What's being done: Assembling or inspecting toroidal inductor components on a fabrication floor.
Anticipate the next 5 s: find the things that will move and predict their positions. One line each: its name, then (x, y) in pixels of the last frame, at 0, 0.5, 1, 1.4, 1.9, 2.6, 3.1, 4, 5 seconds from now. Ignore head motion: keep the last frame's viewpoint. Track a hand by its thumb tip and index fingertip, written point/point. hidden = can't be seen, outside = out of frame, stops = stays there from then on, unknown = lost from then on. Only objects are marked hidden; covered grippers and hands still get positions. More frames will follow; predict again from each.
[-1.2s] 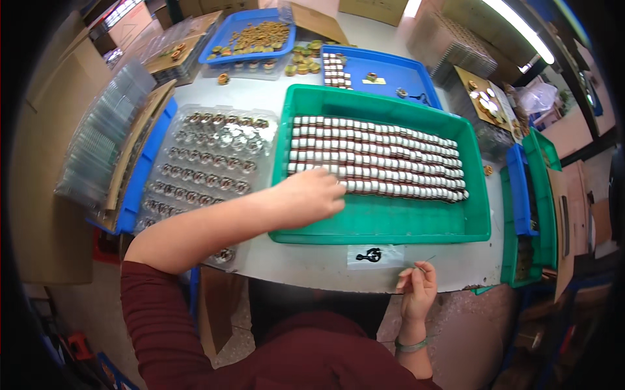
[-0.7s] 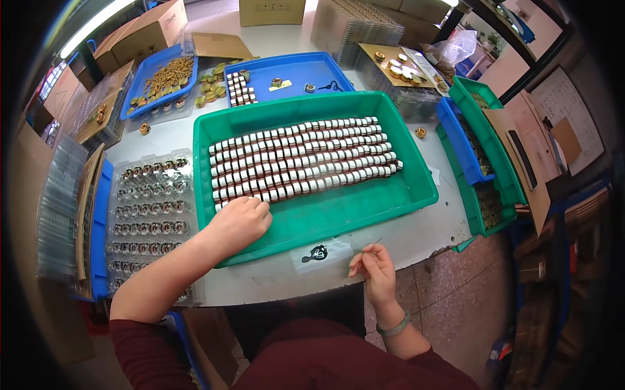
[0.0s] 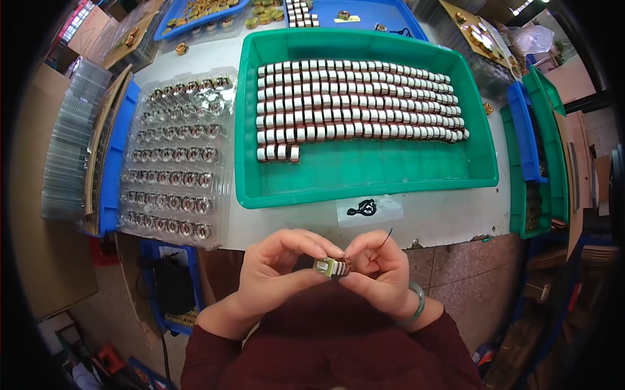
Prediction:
copper-wound toroidal inductor with green base: (333, 267) (338, 280) (343, 281) (342, 274) (335, 277) (333, 274) (332, 268) hidden (331, 279)
thin wire glue applicator: (387, 238) (391, 248) (410, 258) (405, 263) (399, 269) (393, 234) (383, 216) (379, 215) (355, 286)
left hand: (323, 275)/(322, 248) (326, 284)/(326, 274) (332, 288)/(326, 266) (330, 289)/(338, 258) (331, 290)/(325, 241) (325, 283)/(320, 275) (325, 279)/(318, 268) unknown
right hand: (342, 276)/(346, 248) (339, 289)/(346, 260) (339, 296)/(357, 272) (336, 288)/(346, 283) (335, 289)/(350, 279) (390, 245)/(384, 238) (391, 224)/(394, 223) (387, 223)/(390, 223) (360, 286)/(364, 282)

